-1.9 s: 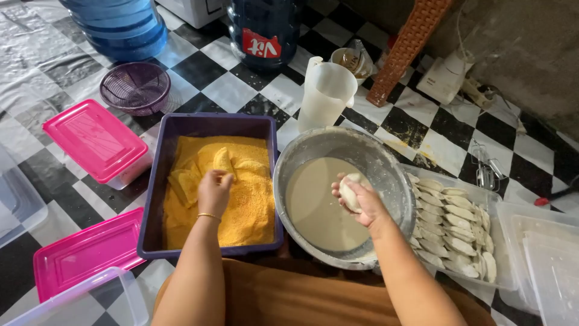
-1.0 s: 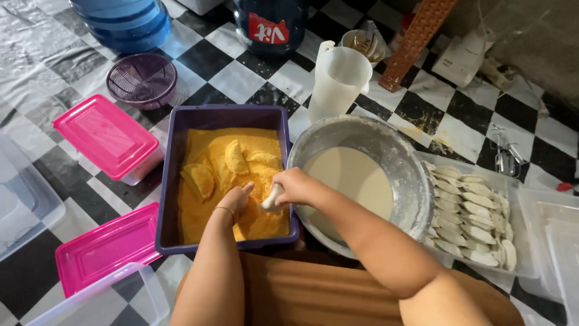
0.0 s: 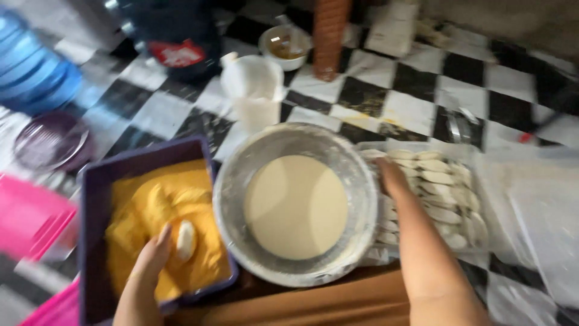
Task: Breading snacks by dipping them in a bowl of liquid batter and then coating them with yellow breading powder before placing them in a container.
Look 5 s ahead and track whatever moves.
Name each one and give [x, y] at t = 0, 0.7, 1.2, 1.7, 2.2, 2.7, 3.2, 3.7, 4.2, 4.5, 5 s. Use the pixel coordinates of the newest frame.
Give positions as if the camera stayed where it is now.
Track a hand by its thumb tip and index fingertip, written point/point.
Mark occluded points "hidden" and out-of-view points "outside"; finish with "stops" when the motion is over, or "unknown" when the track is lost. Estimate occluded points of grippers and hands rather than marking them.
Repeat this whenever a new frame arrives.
half-moon dumpling: [185, 240] [185, 240] [198, 235] [199, 244] [199, 244] [199, 244] [199, 244] [192, 225] [184, 185] stops
half-moon dumpling: [373, 156] [407, 146] [325, 177] [326, 181] [316, 180] [310, 194] [311, 189] [312, 187] [310, 191] [312, 177] [307, 180]
left hand: [166, 228]/[173, 245] [183, 228]/[178, 252] [219, 244]/[203, 246] [175, 224]/[166, 231] [187, 226]/[182, 241] [193, 215]/[195, 221] [197, 231]/[188, 248] [179, 219]/[192, 218] [153, 203]/[137, 193] [159, 214]/[155, 215] [213, 224]/[198, 230]
right hand: [381, 159]/[375, 168] [416, 140]/[412, 134] [316, 181]/[319, 173] [316, 187]/[321, 178] [314, 193]/[317, 181] [298, 196]/[300, 186] [308, 199]/[305, 186] [300, 186]/[300, 183] [289, 186]/[299, 186] [299, 177]/[301, 174] [297, 194]/[296, 179]

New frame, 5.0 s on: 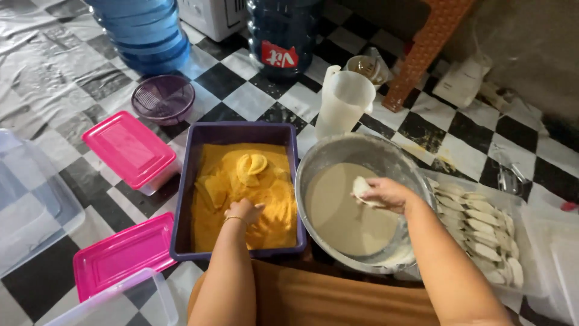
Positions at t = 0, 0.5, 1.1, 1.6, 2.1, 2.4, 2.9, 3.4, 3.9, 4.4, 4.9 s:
half-moon dumpling: [365, 191] [278, 208] [255, 210] [255, 210] [255, 210] [255, 210] [273, 208] [227, 168] [232, 167] stops
half-moon dumpling: hidden hidden hidden [472, 206] [508, 204] [480, 182] [370, 202] [356, 207] [353, 196] [362, 192] [367, 194]
left hand: [266, 206]/[248, 208] [251, 186]/[258, 207] [254, 195]/[242, 211] unknown
right hand: [360, 198]/[358, 186] [283, 201]/[279, 195] [478, 196]/[475, 191] [476, 205]/[484, 201] [535, 198]/[533, 202] [505, 185]/[500, 173] [372, 209]/[375, 201] [365, 199]/[359, 195] [354, 206]/[355, 191] [381, 178]/[362, 195] [379, 177]/[364, 179]

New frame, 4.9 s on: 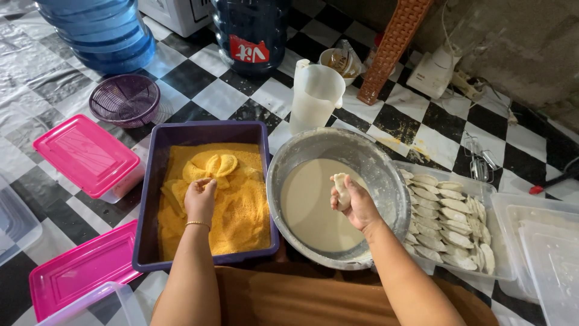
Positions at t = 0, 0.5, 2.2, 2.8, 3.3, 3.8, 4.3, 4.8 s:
half-moon dumpling: [341, 190] [348, 182] [212, 214] [239, 207] [241, 209] [240, 181] [254, 156] [254, 156]
half-moon dumpling: hidden hidden [451, 208] [473, 187] [345, 200] [331, 203] [326, 192] [335, 187]
left hand: [216, 182]/[210, 182] [231, 192]/[222, 194] [194, 205]/[195, 218] [240, 209]/[230, 204] [246, 211]/[236, 209] [250, 190]/[240, 186] [233, 175]/[225, 175] [236, 178]/[231, 178]
right hand: [348, 174]/[333, 177] [338, 187]/[341, 177] [445, 212]/[448, 207] [483, 185]/[480, 180] [344, 211]/[347, 198] [335, 193]/[329, 194] [326, 203]/[326, 188] [353, 169]/[326, 176]

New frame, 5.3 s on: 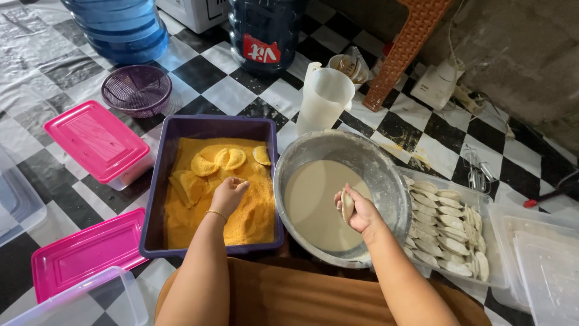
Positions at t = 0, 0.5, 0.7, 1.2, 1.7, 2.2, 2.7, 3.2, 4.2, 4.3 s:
half-moon dumpling: [346, 205] [335, 185] [281, 193] [238, 207] [227, 210] [228, 202] [255, 213] [258, 208] [256, 183] [243, 180]
half-moon dumpling: hidden hidden hidden hidden hidden [474, 220] [403, 200] [339, 216] stops
left hand: [252, 185]/[242, 186] [256, 200]/[236, 200] [249, 190]/[237, 203] [245, 223]/[234, 207] [215, 196]/[207, 218] [240, 218]/[228, 212] [239, 189]/[235, 197] [255, 228]/[253, 207] [261, 200]/[250, 191] [252, 194]/[242, 187]
right hand: [349, 182]/[345, 189] [332, 186]/[332, 175] [288, 197]/[285, 183] [332, 178]/[333, 172] [450, 231]/[453, 224] [468, 226]/[473, 225] [410, 202]/[408, 191] [336, 223]/[339, 213] stops

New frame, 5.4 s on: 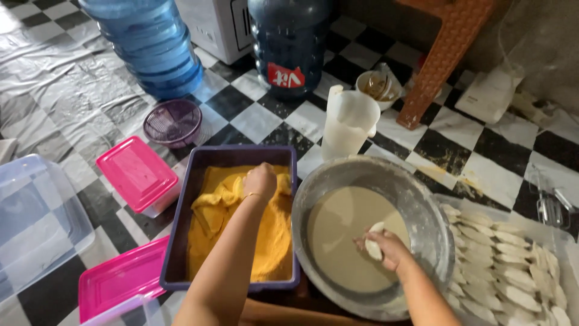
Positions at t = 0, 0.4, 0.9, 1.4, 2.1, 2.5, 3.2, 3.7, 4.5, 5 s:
half-moon dumpling: [284, 183] [284, 172] [249, 177] [247, 225] [267, 234] [257, 238] [211, 245] stops
half-moon dumpling: [375, 241] [365, 235] [368, 247] [375, 249] [376, 251] [379, 251] [345, 204] [353, 225] [390, 243] [278, 245]
left hand: [272, 173]/[270, 172] [286, 175]/[278, 177] [257, 183]/[247, 175] [227, 237]/[226, 228] [263, 246]/[257, 221] [247, 250]/[246, 234] [268, 249]/[259, 246] [268, 236]/[259, 235] [266, 233]/[259, 226] [263, 238]/[258, 236]
right hand: [366, 235]/[366, 230] [360, 243]/[361, 237] [363, 244]/[367, 242] [366, 235]/[372, 233] [371, 232]/[373, 231] [371, 232]/[369, 234] [347, 211]/[348, 200] [352, 222]/[352, 215] [389, 242]/[396, 239] [286, 253]/[281, 240]

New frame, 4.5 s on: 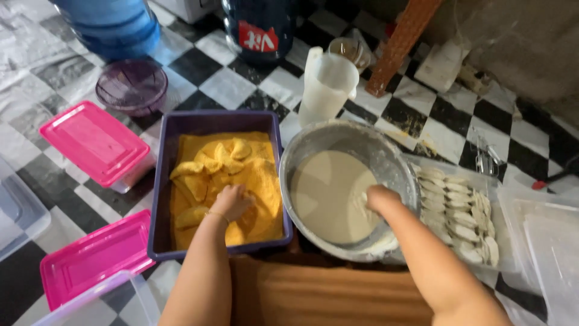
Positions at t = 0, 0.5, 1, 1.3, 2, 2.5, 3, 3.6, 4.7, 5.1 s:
half-moon dumpling: [191, 217] [191, 217] [191, 217] [191, 217] [191, 217] [191, 217] [191, 217] [198, 212] [198, 199] [220, 184]
half-moon dumpling: [367, 203] [266, 209] [266, 202] [257, 203] [256, 203] [255, 205] [265, 212] [249, 214] stops
left hand: [252, 199]/[243, 194] [245, 207]/[239, 205] [267, 208]/[262, 202] [256, 194]/[236, 195] [266, 215]/[253, 205] [239, 181]/[239, 193] [267, 223]/[260, 211] [198, 194]/[183, 198] [191, 191]/[192, 198] [215, 181]/[213, 177]
right hand: [366, 202]/[372, 199] [276, 215]/[269, 204] [327, 196]/[323, 186] [370, 220]/[369, 212] [361, 220]/[360, 212] [359, 223]/[357, 216] [358, 224]/[357, 217] [358, 218]/[357, 212] [346, 219]/[348, 213] [358, 191]/[353, 192]

